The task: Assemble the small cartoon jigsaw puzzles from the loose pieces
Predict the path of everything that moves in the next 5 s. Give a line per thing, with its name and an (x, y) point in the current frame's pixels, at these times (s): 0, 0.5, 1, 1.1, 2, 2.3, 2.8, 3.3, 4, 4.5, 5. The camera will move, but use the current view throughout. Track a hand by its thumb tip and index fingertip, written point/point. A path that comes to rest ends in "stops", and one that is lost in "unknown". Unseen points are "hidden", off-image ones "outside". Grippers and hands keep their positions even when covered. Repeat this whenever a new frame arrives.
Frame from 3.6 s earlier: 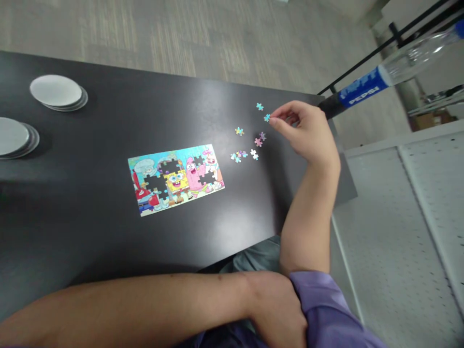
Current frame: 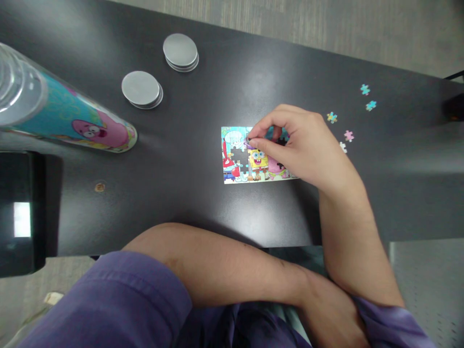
purple and teal jigsaw piece: (329, 145) (329, 145) (329, 145) (329, 145) (328, 147) (326, 148) (324, 150) (325, 150) (329, 147) (324, 149) (317, 143)
right hand: (252, 141)/(251, 145) (252, 138)/(247, 140) (277, 115)/(273, 118) (318, 105)/(314, 106) (318, 149)/(340, 149) (318, 152)/(330, 149) (318, 156)/(332, 154) (315, 153)/(334, 153) (316, 156)/(336, 153) (315, 161)/(324, 152) (315, 138)/(327, 131)

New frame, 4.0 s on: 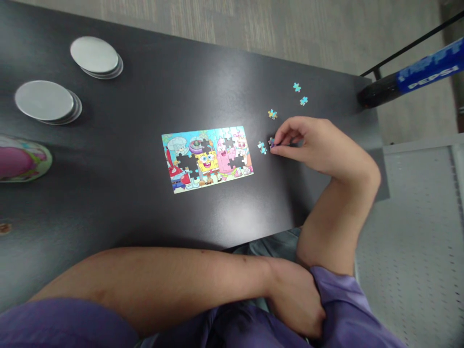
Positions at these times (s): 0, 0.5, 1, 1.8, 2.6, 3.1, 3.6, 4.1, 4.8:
purple and teal jigsaw piece: (272, 142) (268, 144) (251, 141) (202, 143) (202, 144) stops
left hand: (299, 336)/(301, 326) (303, 337)/(303, 331) (304, 337)/(308, 333) (315, 342)/(321, 324) (312, 343)/(315, 338) (309, 346)/(312, 341) (307, 345)/(311, 339) (301, 336)/(286, 320) (301, 334)/(284, 323)
right hand: (262, 151)/(278, 147) (261, 156)/(268, 147) (248, 136)/(254, 129) (191, 149)/(200, 146) (188, 149)/(200, 145) (192, 155)/(193, 134) (196, 155)/(198, 140) (296, 111)/(299, 112) (284, 136)/(291, 133)

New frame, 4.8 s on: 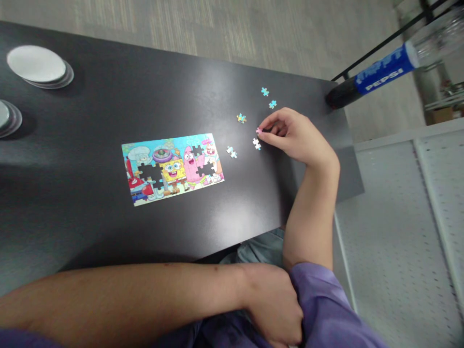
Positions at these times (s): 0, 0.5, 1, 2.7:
pink jigsaw piece: (260, 131) (263, 130) (261, 134) (199, 163)
left hand: (287, 341)/(270, 332) (297, 297)/(277, 299) (298, 291)/(279, 295) (306, 320)/(289, 327)
right hand: (255, 139)/(261, 135) (265, 138)/(267, 130) (253, 139)/(265, 134) (196, 168)/(194, 165)

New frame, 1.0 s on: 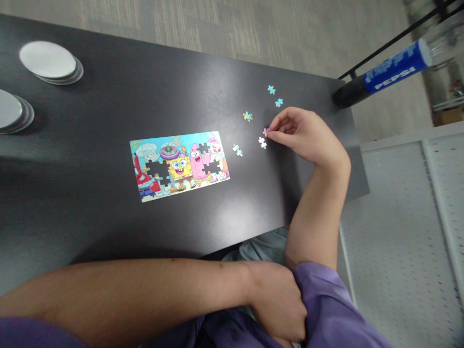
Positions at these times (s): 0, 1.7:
pink jigsaw piece: (267, 132) (204, 161)
left hand: (300, 290)/(281, 293) (308, 318)/(290, 324)
right hand: (259, 137)/(271, 132) (202, 165)/(200, 163)

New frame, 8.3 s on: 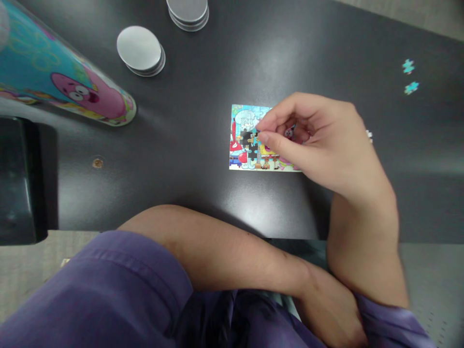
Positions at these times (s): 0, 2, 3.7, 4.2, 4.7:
white and pink jigsaw piece: (369, 136) (369, 136) (326, 146) (334, 135) (330, 139)
right hand: (259, 142)/(260, 138) (393, 111)/(390, 115) (319, 155)/(327, 147) (325, 145)/(339, 135) (318, 153)/(328, 143)

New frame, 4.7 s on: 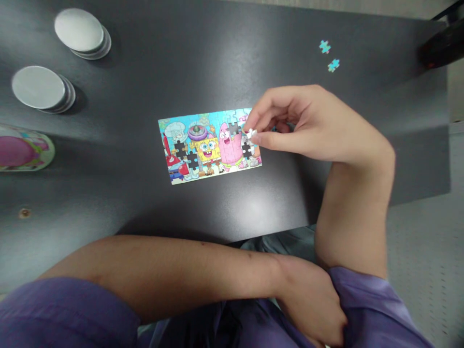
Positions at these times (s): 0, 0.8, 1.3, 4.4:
white and pink jigsaw piece: (251, 134) (246, 150) (246, 149) hidden
turquoise jigsaw piece: (334, 65) (334, 65) (334, 65) (168, 166)
left hand: (318, 282)/(301, 283) outside/(304, 341) (338, 320)/(316, 333) (311, 232)/(298, 249)
right hand: (249, 149)/(250, 138) (242, 156)/(246, 153) (240, 130)/(260, 119) (191, 163)/(184, 170)

